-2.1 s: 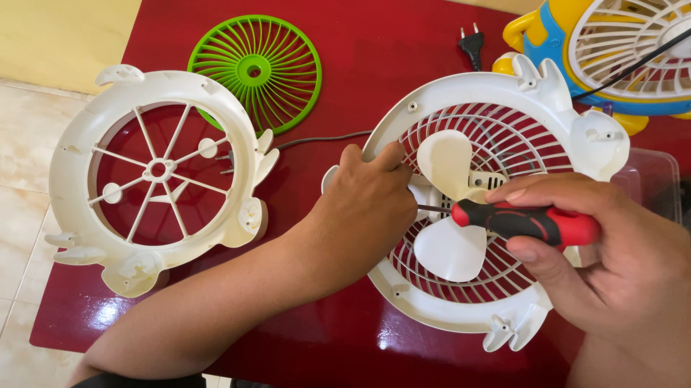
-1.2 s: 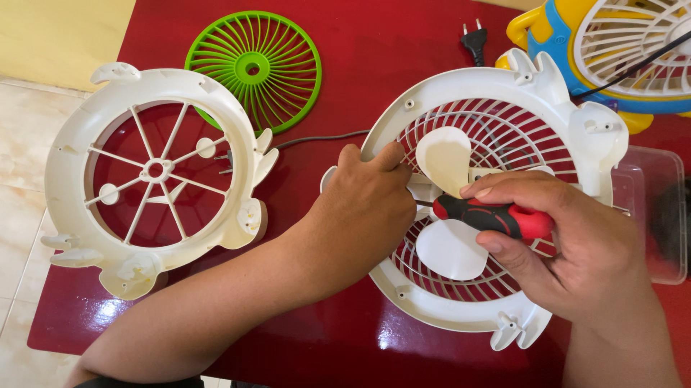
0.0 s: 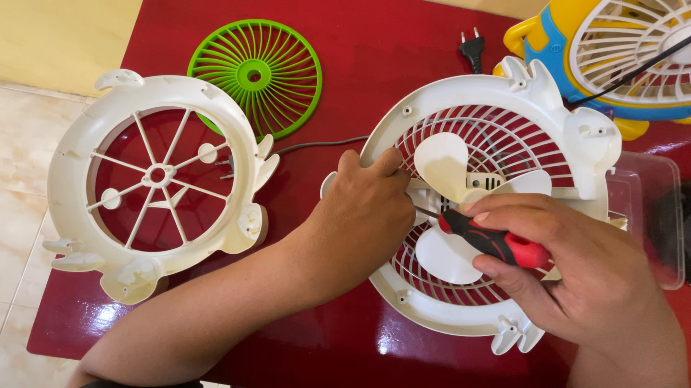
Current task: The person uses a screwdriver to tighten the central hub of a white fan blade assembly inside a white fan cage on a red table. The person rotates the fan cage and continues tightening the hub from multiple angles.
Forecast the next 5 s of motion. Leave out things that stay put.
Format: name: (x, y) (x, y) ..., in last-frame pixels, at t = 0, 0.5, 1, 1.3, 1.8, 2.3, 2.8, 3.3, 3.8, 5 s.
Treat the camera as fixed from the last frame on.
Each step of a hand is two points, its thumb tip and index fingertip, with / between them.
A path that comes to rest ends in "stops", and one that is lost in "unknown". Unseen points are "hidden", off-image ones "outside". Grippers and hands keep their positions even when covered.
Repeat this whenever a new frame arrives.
red and black screwdriver: (473, 230) (463, 226) (459, 233) (455, 234) (440, 219) (440, 225) (430, 222) (422, 227) (436, 234) (435, 234)
white fan cage with blade assembly: (480, 205) (480, 202) (482, 202) (481, 202) (483, 206) (482, 206) (483, 209) (487, 214) (488, 217) (490, 222)
left hand: (388, 224)/(380, 226) (389, 224)/(380, 224) (390, 226)/(382, 227) (391, 227)/(381, 226) (391, 225)/(383, 224) (393, 226)/(385, 225) (395, 229)/(385, 227) (397, 229)/(389, 226) (399, 230)/(391, 225) (399, 230)/(417, 199)
right hand: (474, 257)/(486, 211) (462, 252)/(476, 211) (454, 261)/(469, 220) (443, 262)/(457, 214) (431, 251)/(434, 207) (436, 257)/(437, 215) (427, 245)/(436, 227) (438, 257)/(432, 233) (422, 261)/(442, 227) (434, 254)/(443, 226)

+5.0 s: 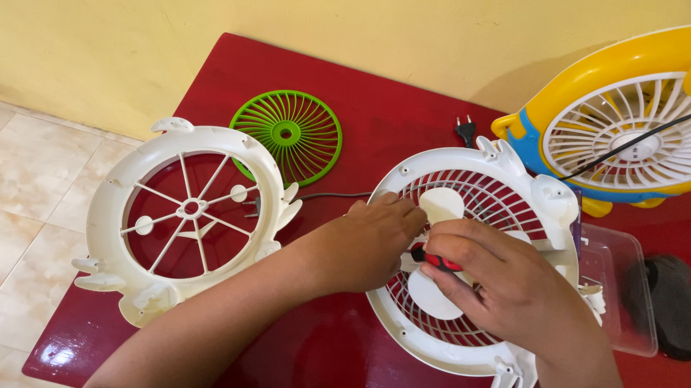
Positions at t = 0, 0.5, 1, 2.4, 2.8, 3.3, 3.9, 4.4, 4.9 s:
red and black screwdriver: (430, 257) (436, 247) (432, 233) (414, 249) (411, 233) (399, 242) (410, 242) stops
white fan cage with blade assembly: (471, 259) (475, 259) (469, 260) (465, 252) (462, 249) (460, 250) (456, 252) (454, 255) (460, 257)
left hand: (397, 259)/(413, 235) (427, 264)/(441, 225) (383, 253)/(422, 222) (405, 246)/(431, 202) (399, 253)/(422, 216) (396, 245)/(419, 220) (387, 235)/(417, 211) (389, 210)/(417, 178) (399, 201)/(401, 175)
right hand: (427, 274)/(437, 249) (434, 274)/(432, 236) (436, 250)/(421, 222) (412, 271)/(414, 228) (409, 249)/(413, 227) (400, 258)/(407, 225) (417, 259)/(418, 217) (408, 241)/(410, 213) (406, 229)/(420, 211)

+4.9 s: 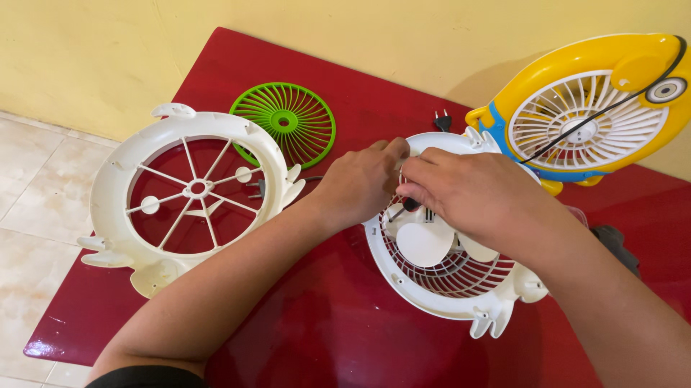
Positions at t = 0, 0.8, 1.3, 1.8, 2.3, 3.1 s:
red and black screwdriver: (412, 203) (412, 202) (404, 204) (414, 195) (555, 228) (483, 230)
right hand: (411, 196)/(421, 181) (412, 196)/(422, 181) (414, 211)/(402, 192) (415, 197)/(421, 174) (568, 217)/(569, 204) (494, 232)/(515, 223)

